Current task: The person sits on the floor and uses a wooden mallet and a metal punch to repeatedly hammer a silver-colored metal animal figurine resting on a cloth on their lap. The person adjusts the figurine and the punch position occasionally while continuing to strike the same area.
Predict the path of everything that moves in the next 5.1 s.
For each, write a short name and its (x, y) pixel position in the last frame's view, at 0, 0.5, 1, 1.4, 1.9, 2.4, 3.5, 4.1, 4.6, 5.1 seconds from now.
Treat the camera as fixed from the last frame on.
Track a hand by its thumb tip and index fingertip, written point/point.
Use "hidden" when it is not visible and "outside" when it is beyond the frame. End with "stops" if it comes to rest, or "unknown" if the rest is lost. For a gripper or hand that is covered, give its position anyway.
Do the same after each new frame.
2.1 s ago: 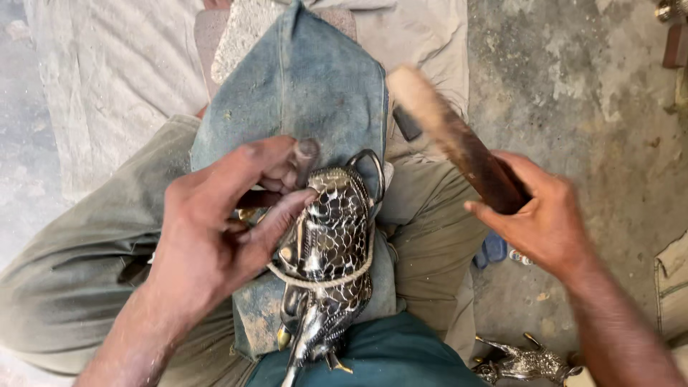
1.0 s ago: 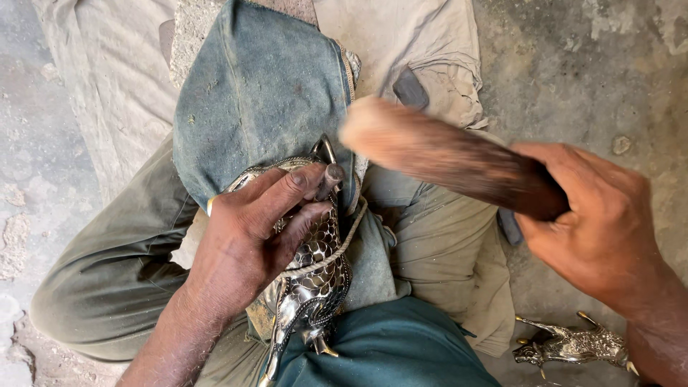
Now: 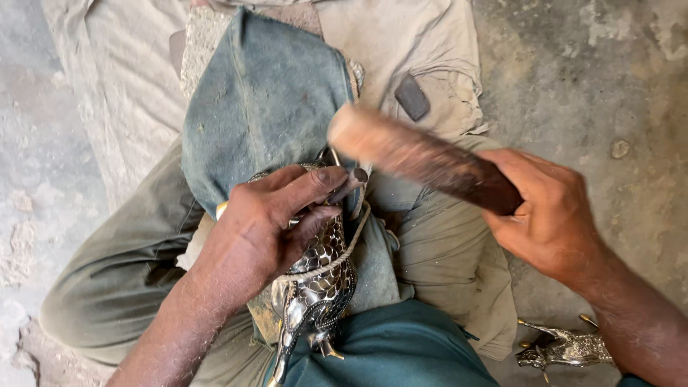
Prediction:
wooden mallet stick: (430, 161) (474, 154) (544, 137) (463, 179) (469, 192) (573, 179) (576, 146) (550, 138) (503, 151) (534, 137)
metal punch: (348, 185) (346, 187) (346, 190) (344, 202) (328, 189) (338, 188) (328, 196) (323, 186) stops
left hand: (336, 216)/(347, 177) (332, 217)/(350, 177) (333, 219)/(353, 175) (327, 221)/(347, 194) (319, 221)/(319, 179) (321, 213)/(329, 171) (320, 221)/(326, 182) (318, 215)/(321, 174) stops
right hand: (487, 209)/(480, 160) (494, 213)/(495, 181) (485, 201)/(496, 175) (490, 225)/(493, 198) (458, 239)/(458, 200) (472, 252)/(488, 213) (485, 232)/(502, 226) (475, 224)/(494, 212) (484, 227)/(504, 206) (474, 216)/(495, 202)

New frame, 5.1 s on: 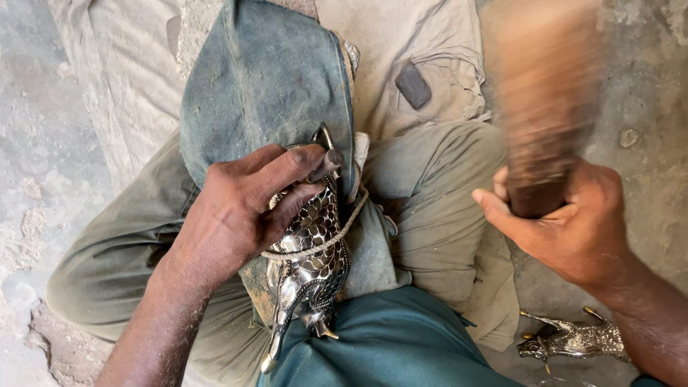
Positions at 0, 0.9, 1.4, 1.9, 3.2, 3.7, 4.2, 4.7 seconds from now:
wooden mallet stick: (543, 108) (436, 164) (448, 165) (441, 174) (463, 185) (483, 143) (522, 76) (466, 101)
metal punch: (326, 167) (327, 169) (328, 166) (328, 175) (136, 201) (285, 128) (330, 118) (337, 127)
left hand: (319, 195)/(325, 155) (319, 199)/(327, 161) (322, 195)/(330, 154) (321, 198)/(330, 162) (177, 196)/(136, 183) (297, 161)/(290, 130) (329, 158)/(333, 113) (327, 167)/(338, 111)
right hand: (482, 194)/(503, 179) (483, 213)/(493, 184) (493, 218)/(510, 197) (491, 224)/(501, 199) (452, 231)/(460, 216) (467, 222)/(478, 187) (491, 173)/(497, 148) (517, 135)/(519, 100)

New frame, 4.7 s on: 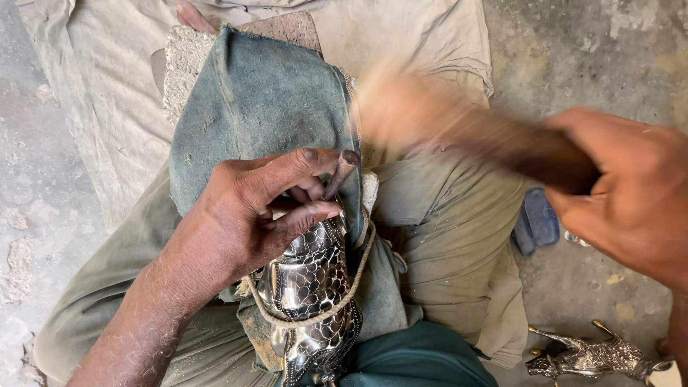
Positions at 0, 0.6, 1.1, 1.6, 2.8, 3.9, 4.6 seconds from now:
wooden mallet stick: (478, 134) (465, 147) (536, 90) (553, 83) (477, 127) (488, 149) (514, 74)
metal punch: (340, 175) (340, 173) (338, 168) (337, 166) (343, 166) (351, 169) (293, 154)
left hand: (330, 219)/(341, 159) (335, 215)/(344, 164) (333, 214)/(337, 159) (334, 207)/(340, 157) (338, 210)/(352, 155) (337, 213)/(359, 160) (306, 199)/(287, 156)
right hand: (535, 174)/(538, 138) (541, 172)/(532, 127) (517, 164)/(522, 124) (518, 165)/(514, 125) (535, 187)/(526, 154) (529, 194)/(525, 159) (513, 169)/(517, 136)

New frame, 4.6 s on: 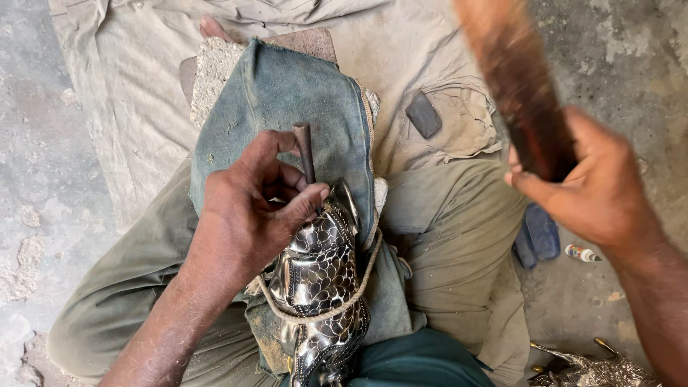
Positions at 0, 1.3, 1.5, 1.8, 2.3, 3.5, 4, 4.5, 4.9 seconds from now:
wooden mallet stick: (518, 86) (528, 70) (519, 69) (462, 131) (506, 88) (490, 126) (528, 104) (571, 113) (611, 119)
metal punch: (306, 156) (328, 153) (332, 155) (336, 160) (294, 153) (341, 173) (346, 177) stops
left hand: (317, 199)/(300, 157) (333, 197)/(326, 144) (333, 203)/(334, 152) (332, 205)/(338, 152) (313, 195)/(295, 173) (344, 215)/(345, 159) (344, 220)/(347, 166) (342, 221)/(344, 165) (347, 217)/(345, 162)
right hand: (517, 176)/(521, 144) (510, 154)/(499, 110) (510, 156)/(504, 126) (518, 171)/(516, 136) (514, 178)/(511, 148) (504, 218)/(509, 160) (516, 189)/(516, 126) (525, 171)/(544, 114) (535, 163)/(555, 111)

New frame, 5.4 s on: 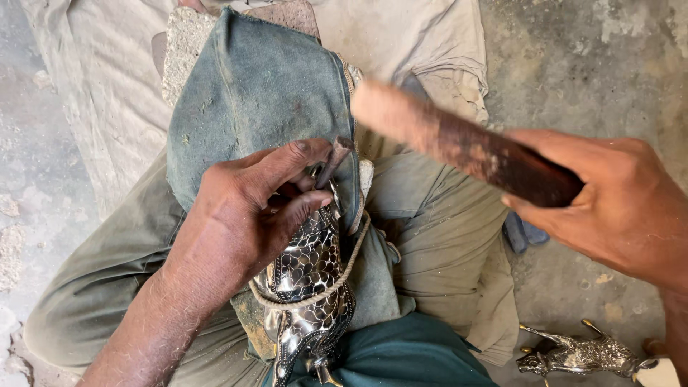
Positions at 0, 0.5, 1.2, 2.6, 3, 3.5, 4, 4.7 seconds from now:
wooden mallet stick: (469, 145) (470, 156) (497, 145) (476, 155) (481, 128) (613, 90) (484, 167) (601, 133)
metal punch: (332, 164) (335, 168) (332, 175) (335, 166) (333, 159) (329, 154) (187, 162) (305, 162)
left hand: (330, 206)/(330, 147) (333, 207)/(343, 151) (331, 212)/(336, 163) (335, 207)/(337, 157) (332, 202)/(334, 153) (324, 200)/(323, 156) (230, 197)/(201, 168) (325, 205)/(294, 176)
right hand: (513, 202)/(507, 140) (510, 207)/(507, 141) (497, 219)/(518, 158) (524, 192)/(523, 132) (537, 192)/(532, 139) (516, 133)/(549, 90) (465, 218)/(478, 202) (488, 215)/(503, 188)

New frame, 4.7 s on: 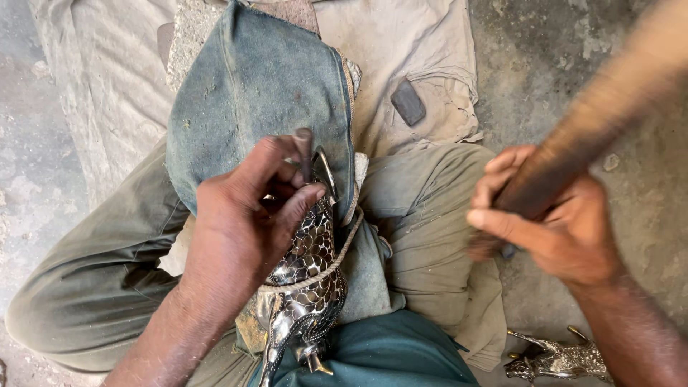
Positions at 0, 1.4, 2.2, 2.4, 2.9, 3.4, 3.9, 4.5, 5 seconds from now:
wooden mallet stick: (581, 134) (503, 73) (536, 94) (427, 123) (524, 102) (481, 104) (439, 139) (571, 110) (429, 203)
metal punch: (304, 156) (319, 152) (323, 156) (323, 156) (321, 159) (324, 162) (325, 165) (326, 163) (47, 199)
left hand: (322, 198)/(293, 169) (327, 198)/(315, 146) (329, 202)/(321, 145) (324, 205)/(319, 150) (326, 206)/(318, 150) (327, 204)/(327, 144) (328, 205)/(326, 149) (317, 209)/(316, 156) (102, 199)/(57, 190)
right hand: (477, 213)/(491, 186) (482, 139)/(491, 102) (500, 161)/(511, 114) (487, 176)/(474, 131) (473, 160)/(485, 116) (490, 182)/(493, 146) (504, 184)/(491, 145) (499, 167)/(510, 137) (411, 253)/(416, 221)

